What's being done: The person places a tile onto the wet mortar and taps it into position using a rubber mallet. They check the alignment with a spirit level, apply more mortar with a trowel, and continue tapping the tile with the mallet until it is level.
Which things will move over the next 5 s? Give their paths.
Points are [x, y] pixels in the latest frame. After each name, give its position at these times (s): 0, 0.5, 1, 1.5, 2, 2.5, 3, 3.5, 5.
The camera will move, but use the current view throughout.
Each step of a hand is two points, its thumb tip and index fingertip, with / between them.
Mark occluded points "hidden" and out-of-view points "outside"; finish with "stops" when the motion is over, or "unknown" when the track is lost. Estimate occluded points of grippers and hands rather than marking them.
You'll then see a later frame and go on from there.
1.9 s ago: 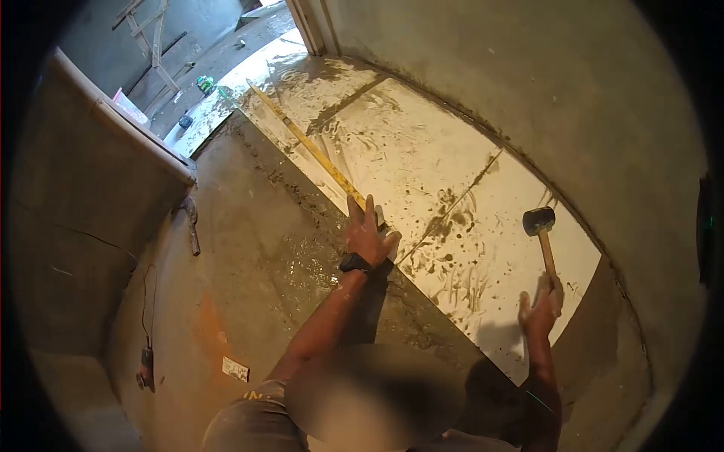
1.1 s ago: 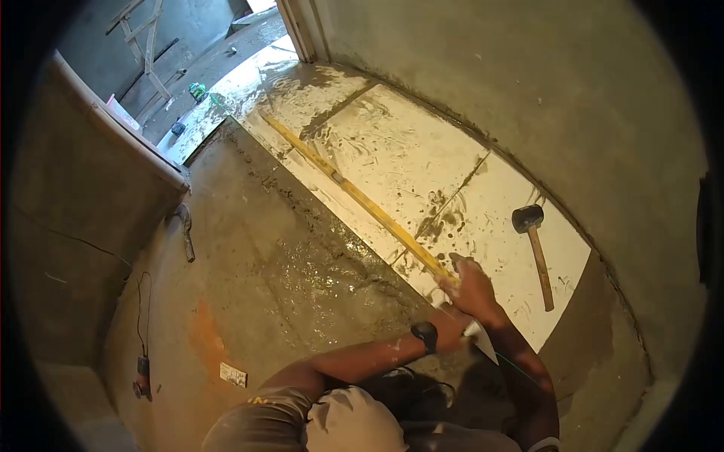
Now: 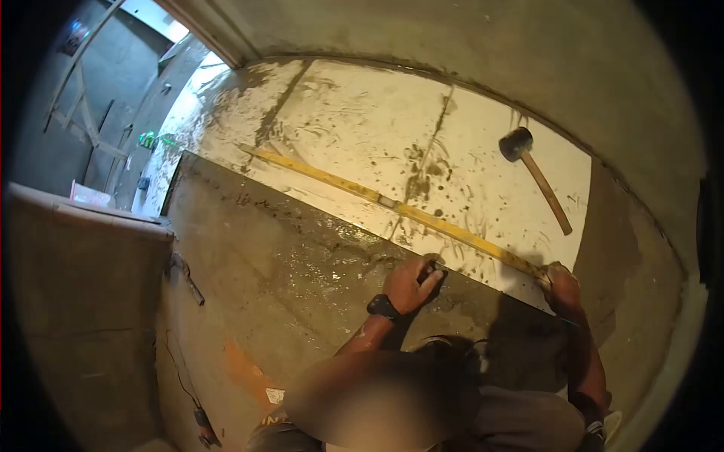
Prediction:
long yellow spirit level: [400, 208] [414, 213] [413, 213] [400, 208] [396, 205] [394, 205] [362, 193] [342, 187] [342, 187]
rectangular metal trowel: hidden hidden hidden [561, 351] [561, 351] [561, 351] hidden hidden [618, 297]
left hand: [437, 274]/[432, 256] [431, 287]/[427, 269] [458, 316]/[457, 300] [459, 308]/[460, 289] [450, 289]/[447, 270] [444, 282]/[439, 261] [456, 290]/[452, 271] [412, 258]/[397, 246] [519, 260]/[523, 221]
right hand: [538, 282]/[543, 268] [551, 288]/[559, 270] [559, 293]/[568, 275] [561, 293]/[570, 276] [561, 291]/[568, 275] [563, 290]/[568, 278] [517, 266]/[522, 253] [495, 253]/[504, 238] [614, 302]/[611, 311]

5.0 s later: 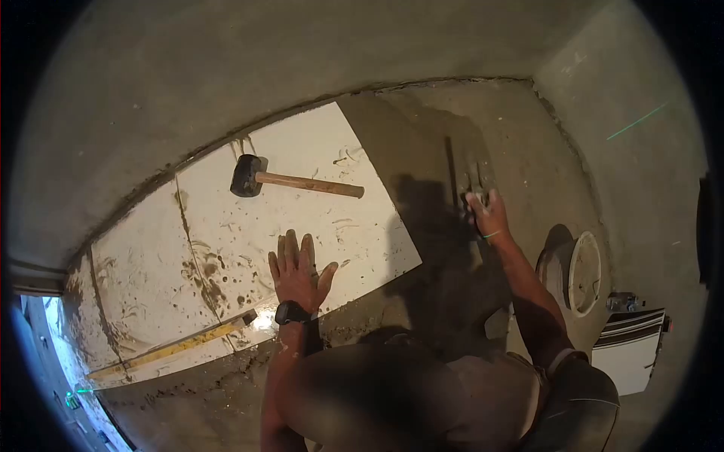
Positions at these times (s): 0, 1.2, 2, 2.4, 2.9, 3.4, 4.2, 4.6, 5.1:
rectangular metal trowel: [467, 186] [444, 253] [377, 348] [290, 366] [404, 313] [505, 286] [519, 262] [492, 238] [495, 247]
right hand: [468, 194]/[475, 201] [435, 257]/[448, 252] [408, 360]/[411, 333] [308, 360]/[314, 341] [388, 306]/[392, 289] [492, 276]/[495, 263] [518, 247]/[519, 238] [477, 232]/[483, 216] [330, 200]/[321, 181]

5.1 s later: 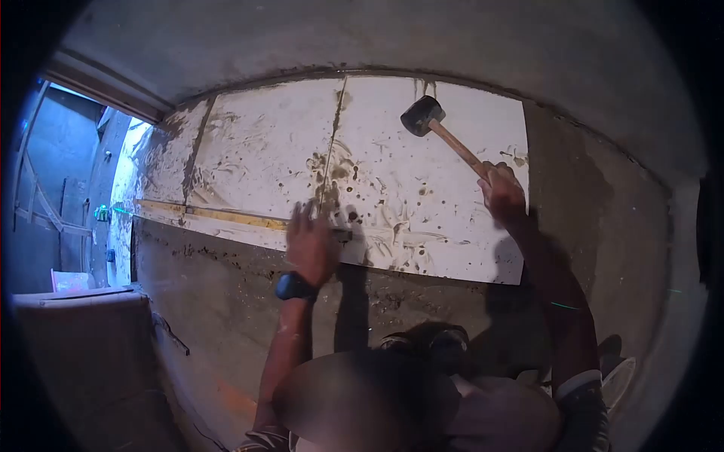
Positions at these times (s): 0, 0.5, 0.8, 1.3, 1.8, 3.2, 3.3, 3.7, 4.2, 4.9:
rubber mallet with wooden handle: [447, 137] [484, 218] [487, 217] [494, 255] [546, 258] [517, 211] [532, 202] [463, 188] [544, 141] [495, 152]
left hand: [331, 238]/[326, 205] [442, 258]/[439, 197] [443, 259]/[441, 196] unknown
right hand: [483, 182]/[486, 162] [482, 283]/[486, 283] [487, 269]/[484, 275] [497, 303]/[499, 295] [493, 295]/[495, 295] [513, 271]/[499, 283] [509, 260]/[495, 268] [479, 231]/[480, 230] [541, 206]/[523, 222] [506, 200]/[512, 210]

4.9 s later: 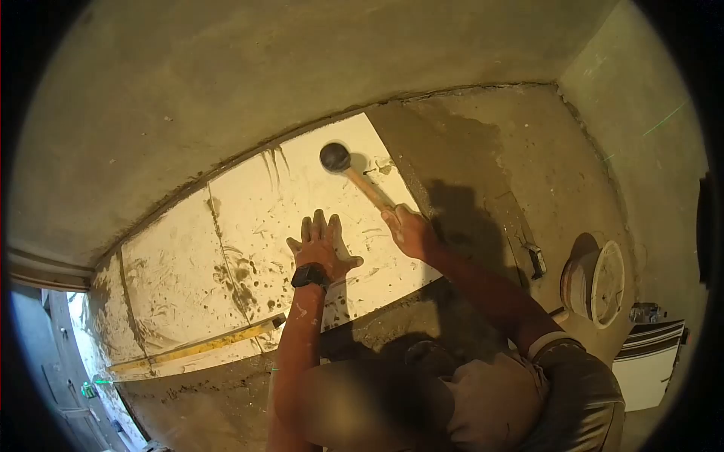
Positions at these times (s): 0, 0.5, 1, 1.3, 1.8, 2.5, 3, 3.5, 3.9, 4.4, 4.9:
rubber mallet with wooden handle: [355, 179] [364, 129] [366, 158] [345, 168] [316, 171] [262, 184] [273, 186] [292, 183] [366, 244] [362, 255] [389, 266]
right hand: [385, 215]/[398, 217] [390, 187]/[394, 197] [390, 192]/[402, 199] [382, 207]/[392, 212] [352, 209]/[364, 213] [297, 209]/[312, 206] [312, 216]/[326, 218] [332, 219]/[345, 223] [391, 279]/[404, 275] [388, 285]/[398, 280] [411, 299]/[422, 290]

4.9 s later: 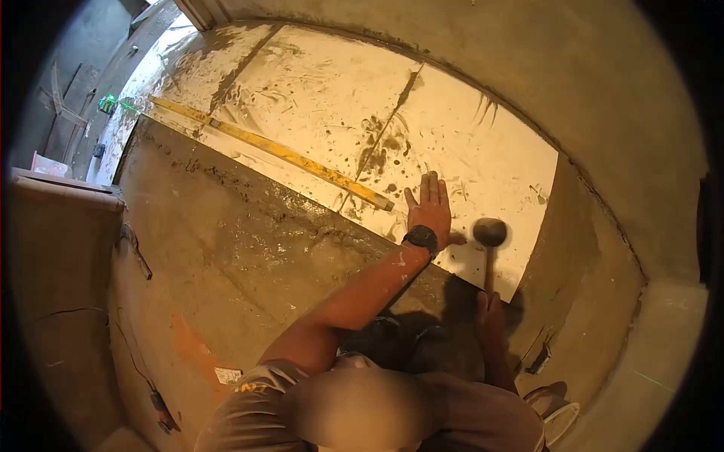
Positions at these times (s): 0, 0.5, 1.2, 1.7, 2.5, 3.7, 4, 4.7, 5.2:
rubber mallet with wooden handle: [490, 258] [508, 249] [482, 259] [476, 187] [467, 139] [486, 176] [508, 240] [493, 243] [487, 285]
right hand: [482, 294]/[487, 296] [498, 291]/[496, 294] [479, 296]/[481, 300] [482, 225]/[486, 229] [466, 181]/[474, 187] [488, 220]/[491, 222] [499, 280]/[496, 282] [491, 284]/[490, 287] [479, 320]/[479, 325]

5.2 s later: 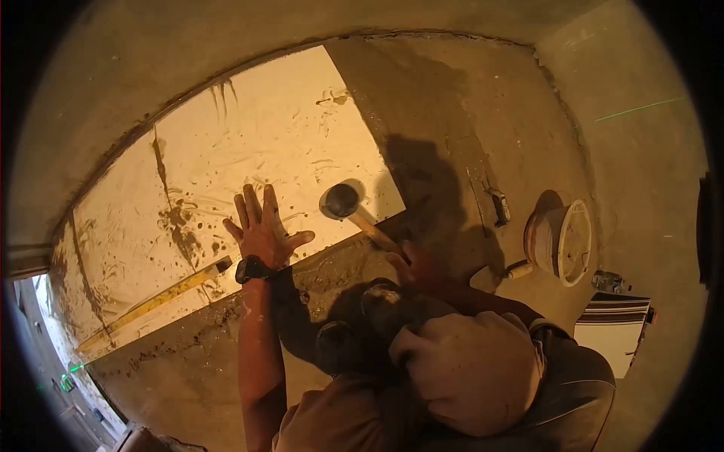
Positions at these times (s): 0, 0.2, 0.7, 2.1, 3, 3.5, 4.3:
rubber mallet with wooden handle: [363, 224] [352, 219] [289, 144] [259, 112] stops
long yellow spirit level: [153, 303] [153, 303] [153, 303] [153, 303] [154, 295] [221, 265] [215, 263]
right hand: [388, 256]/[399, 254] [379, 253]/[394, 252] [320, 188]/[325, 182] [293, 135]/[295, 112] [234, 270]/[232, 255] [387, 211]/[386, 191] [390, 203]/[382, 187]

